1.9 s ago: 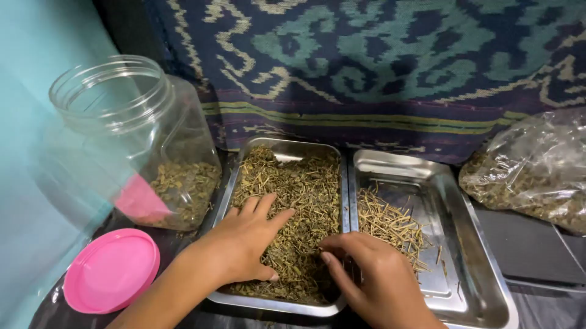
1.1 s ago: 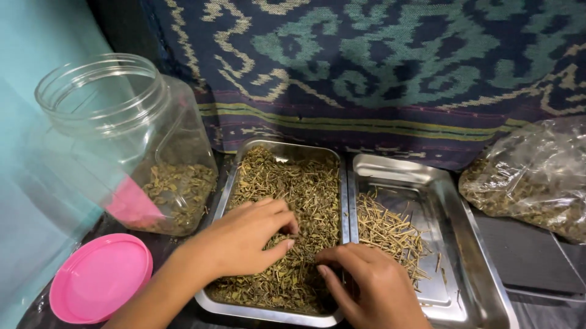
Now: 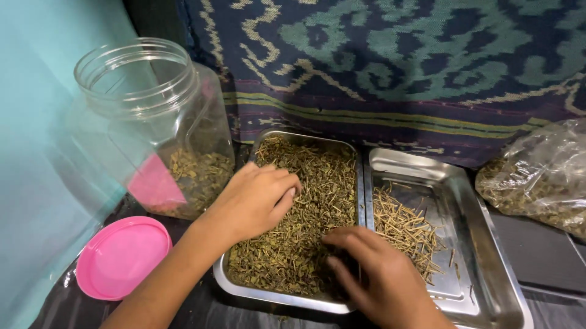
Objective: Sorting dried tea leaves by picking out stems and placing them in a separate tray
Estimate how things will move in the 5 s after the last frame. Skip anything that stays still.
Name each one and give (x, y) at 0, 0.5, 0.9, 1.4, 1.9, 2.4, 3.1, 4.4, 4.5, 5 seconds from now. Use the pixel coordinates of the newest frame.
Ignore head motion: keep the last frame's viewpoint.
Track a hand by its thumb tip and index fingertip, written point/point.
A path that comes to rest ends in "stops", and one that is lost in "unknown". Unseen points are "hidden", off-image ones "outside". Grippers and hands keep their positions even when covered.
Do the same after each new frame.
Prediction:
thin dried tea stem: hidden hidden hidden hidden hidden hidden (336, 219) (337, 233) stops
left hand: (295, 192)/(294, 198) (278, 193)/(283, 189) (274, 193)/(284, 186) (274, 196)/(280, 191) (275, 197)/(278, 194) (277, 198)/(279, 194) (331, 217)/(317, 219) (332, 237)/(330, 230) stops
right hand: (330, 262)/(323, 241) (310, 194)/(307, 173) (334, 199)/(303, 194) (320, 233)/(316, 222) (334, 227)/(325, 215) (313, 232)/(316, 227) (343, 222)/(341, 219) (342, 238)/(342, 236) (344, 234)/(346, 232) (339, 237)/(341, 233)

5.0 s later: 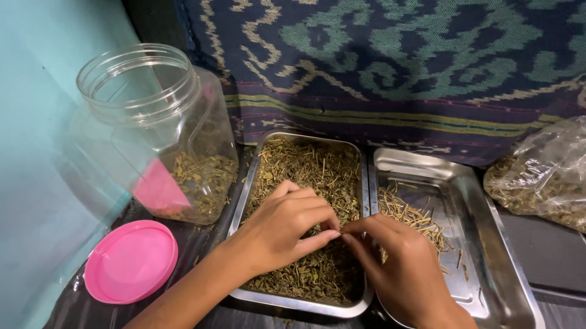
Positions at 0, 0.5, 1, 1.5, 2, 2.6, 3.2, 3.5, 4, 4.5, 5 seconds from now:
thin dried tea stem: (341, 232) (401, 212) hidden hidden hidden hidden hidden hidden hidden hidden hidden
thin dried tea stem: hidden hidden hidden (329, 256) (335, 239) (339, 237) (388, 214) hidden hidden hidden hidden
left hand: (338, 238)/(333, 230) (325, 246)/(326, 239) (322, 265)/(312, 255) (327, 255)/(319, 252) (329, 241)/(323, 241) (335, 239)/(323, 238) (338, 226)/(330, 225) (346, 246)/(339, 237) (333, 258)/(323, 249) (328, 250)/(322, 246) (326, 227)/(323, 220)
right hand: (344, 240)/(346, 236) (409, 227)/(401, 209) (360, 246)/(353, 237) (334, 261)/(334, 253) (345, 249)/(340, 238) (346, 246)/(343, 242) (392, 224)/(389, 209) (346, 247)/(348, 241) (395, 229)/(390, 215) (355, 243)/(353, 227) (346, 249)/(332, 236)

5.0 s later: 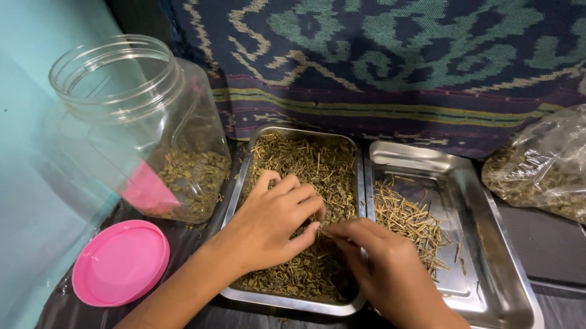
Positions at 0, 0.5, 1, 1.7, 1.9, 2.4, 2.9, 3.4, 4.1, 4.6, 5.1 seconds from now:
thin dried tea stem: hidden hidden (328, 241) (335, 232) (351, 224) hidden hidden hidden hidden hidden hidden
thin dried tea stem: hidden hidden hidden hidden hidden (337, 228) (335, 223) (341, 237) (348, 249) (390, 215) hidden
left hand: (320, 224)/(317, 217) (320, 251)/(319, 231) (321, 243)/(316, 235) (335, 236)/(324, 229) (328, 229)/(324, 221) (333, 232)/(330, 223) (331, 229)/(327, 223) (331, 247)/(338, 231) (344, 243)/(338, 245) (317, 214)/(314, 214) (316, 237)/(306, 231)
right hand: (340, 246)/(326, 233) (348, 238)/(333, 223) (330, 246)/(336, 243) (340, 241)/(340, 236) (356, 229)/(355, 227) (343, 241)/(346, 224) (389, 232)/(382, 222) (347, 244)/(349, 239) (339, 255)/(345, 248) (391, 230)/(393, 212) (411, 215)/(407, 206)

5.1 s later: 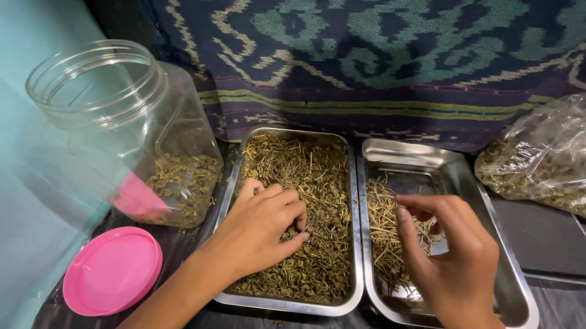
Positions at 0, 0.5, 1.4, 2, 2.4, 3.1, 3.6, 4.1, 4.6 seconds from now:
left hand: (308, 237)/(298, 231) (317, 237)/(308, 234) (302, 232)/(287, 228) (294, 224)/(286, 224) (293, 220)/(285, 221) (290, 228)/(287, 225) (291, 230)/(292, 216) (298, 232)/(292, 227) (325, 247)/(315, 243)
right hand: (401, 212)/(397, 203) (347, 241)/(347, 222) (429, 199)/(422, 194) (370, 228)/(365, 221) (370, 229)/(363, 222) (368, 231)/(360, 222) (363, 233)/(357, 224) (358, 235)/(352, 227) (337, 251)/(334, 244)

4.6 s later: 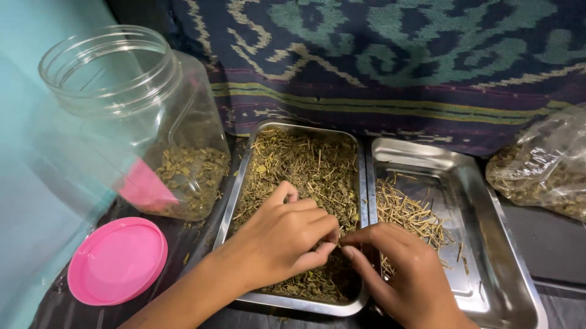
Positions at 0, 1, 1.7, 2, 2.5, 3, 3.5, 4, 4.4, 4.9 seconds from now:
pile of tan tea stems: (408, 216) (408, 216) (408, 216) (408, 216) (408, 216) (408, 216) (408, 216) (409, 251) (421, 245) (414, 249)
small dried tea leaf: hidden hidden (347, 224) (346, 222) (342, 221) (316, 197) (113, 47) hidden hidden hidden
left hand: (335, 247)/(324, 242) (311, 209)/(310, 204) (338, 230)/(344, 213) (337, 235)/(338, 218) (336, 230)/(334, 217) (315, 208)/(314, 193) (106, 52)/(107, 47) (208, 84)/(229, 68) (318, 184)/(324, 175) (303, 187)/(309, 175)
right hand: (347, 251)/(345, 244) (343, 231)/(341, 215) (343, 232)/(331, 224) (348, 226)/(344, 211) (350, 225)/(343, 208) (327, 251)/(323, 236) (362, 247)/(347, 223) (394, 264)/(383, 219) (445, 226)/(426, 209) (415, 238)/(393, 227)

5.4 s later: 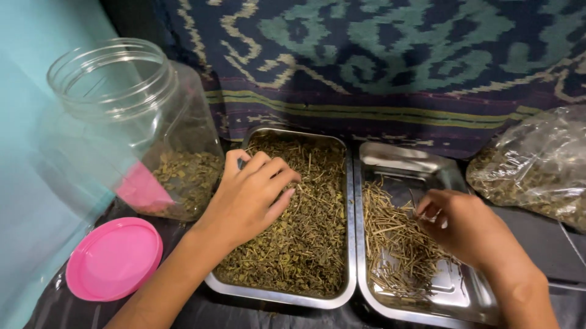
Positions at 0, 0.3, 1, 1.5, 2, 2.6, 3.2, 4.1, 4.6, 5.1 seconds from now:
left hand: (292, 189)/(294, 181) (292, 190)/(294, 182) (292, 192)/(292, 185) (282, 189)/(283, 180) (264, 163)/(267, 156) (260, 159)/(267, 149) (263, 164)/(270, 156) (298, 198)/(303, 195) (317, 216)/(309, 210) (297, 196)/(301, 186)
right hand: (425, 225)/(420, 219) (405, 237)/(391, 233) (407, 243)/(401, 240) (318, 249)/(309, 213) (298, 226)/(289, 200) (276, 237)/(273, 202) (300, 208)/(296, 199) (310, 220)/(309, 213) (316, 225)/(314, 216) (324, 216)/(323, 209)

